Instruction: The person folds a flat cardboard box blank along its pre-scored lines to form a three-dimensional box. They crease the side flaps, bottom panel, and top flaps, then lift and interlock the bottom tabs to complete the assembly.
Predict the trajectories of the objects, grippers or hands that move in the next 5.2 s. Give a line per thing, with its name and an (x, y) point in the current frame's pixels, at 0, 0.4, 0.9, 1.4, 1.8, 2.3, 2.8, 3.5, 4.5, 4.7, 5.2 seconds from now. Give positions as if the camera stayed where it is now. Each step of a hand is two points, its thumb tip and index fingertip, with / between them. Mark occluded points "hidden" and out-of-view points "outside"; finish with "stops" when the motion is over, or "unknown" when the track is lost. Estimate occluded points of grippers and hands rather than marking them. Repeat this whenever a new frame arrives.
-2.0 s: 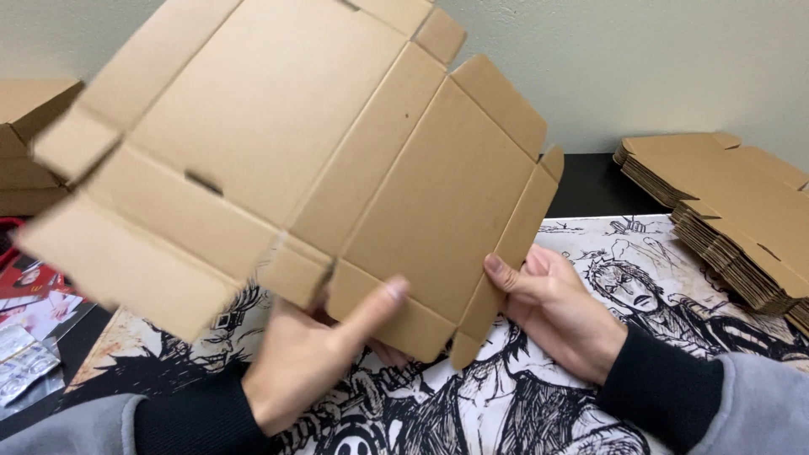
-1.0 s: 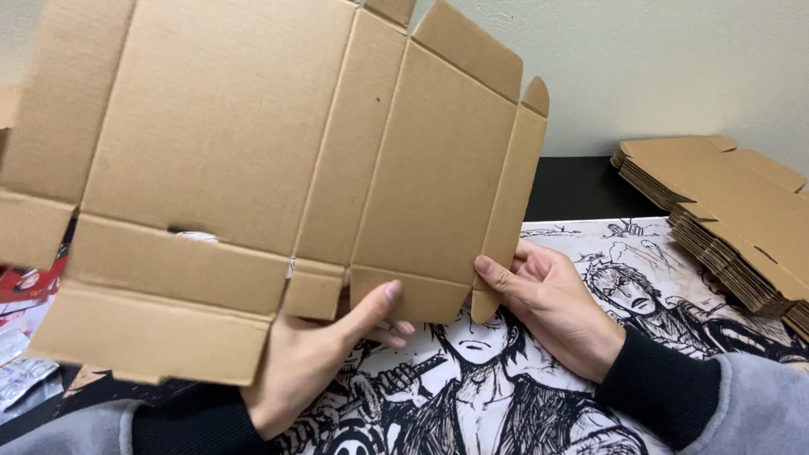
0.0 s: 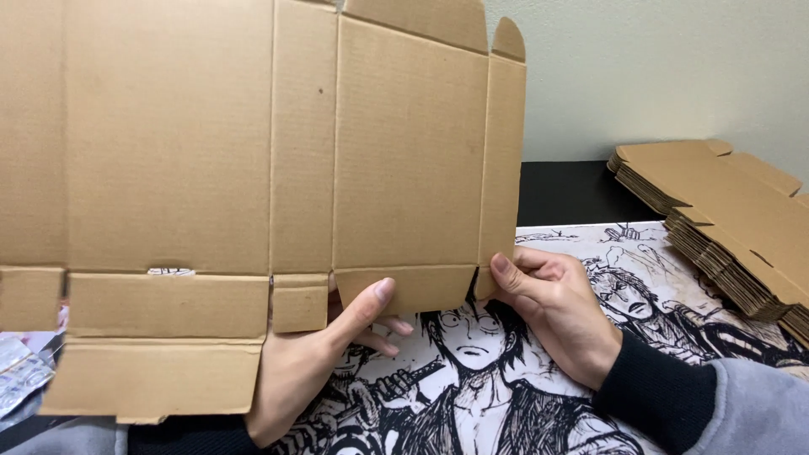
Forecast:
flat brown cardboard box blank: (268, 139) (311, 175) (436, 137) (426, 151) (423, 183) (433, 187) (437, 179) (444, 161) (361, 129) (368, 124) (358, 128)
left hand: (391, 283)/(402, 304) (359, 325)/(375, 317) (236, 231)/(288, 227) (337, 255)/(336, 245) (346, 267)/(344, 262) (351, 268)/(351, 260) (372, 284)/(357, 256) (397, 299)/(390, 260) (424, 331)/(439, 354) (413, 313)/(436, 331) (419, 334)/(423, 340)
right hand: (495, 263)/(487, 273) (489, 261)/(480, 272) (565, 205)/(555, 202) (569, 197)/(564, 191) (545, 215)/(546, 211) (521, 228)/(521, 236) (496, 249)/(499, 269) (488, 266)/(486, 266) (501, 247)/(472, 245) (472, 286)/(450, 260) (479, 270)/(465, 248)

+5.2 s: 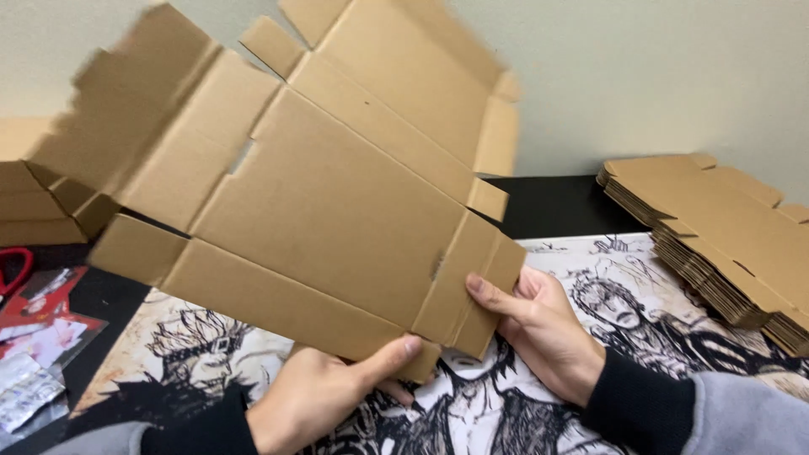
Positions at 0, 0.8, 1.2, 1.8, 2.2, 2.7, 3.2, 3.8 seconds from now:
flat brown cardboard box blank: (354, 147) (340, 163) (347, 148) (319, 158) (374, 178) (390, 177) (429, 179) (422, 176)
left hand: (415, 346)/(419, 352) (405, 323)/(412, 390) (390, 295)/(404, 354) (395, 309)/(405, 318) (385, 322)/(381, 296) (394, 321)/(363, 287) (383, 300)/(378, 286) (404, 323)/(382, 274)
right hand: (473, 282)/(459, 261) (494, 265)/(493, 238) (477, 277)/(479, 259) (461, 300)/(453, 271) (481, 264)/(468, 257) (472, 273)/(470, 269) (476, 268)/(466, 260) (471, 268)/(471, 272)

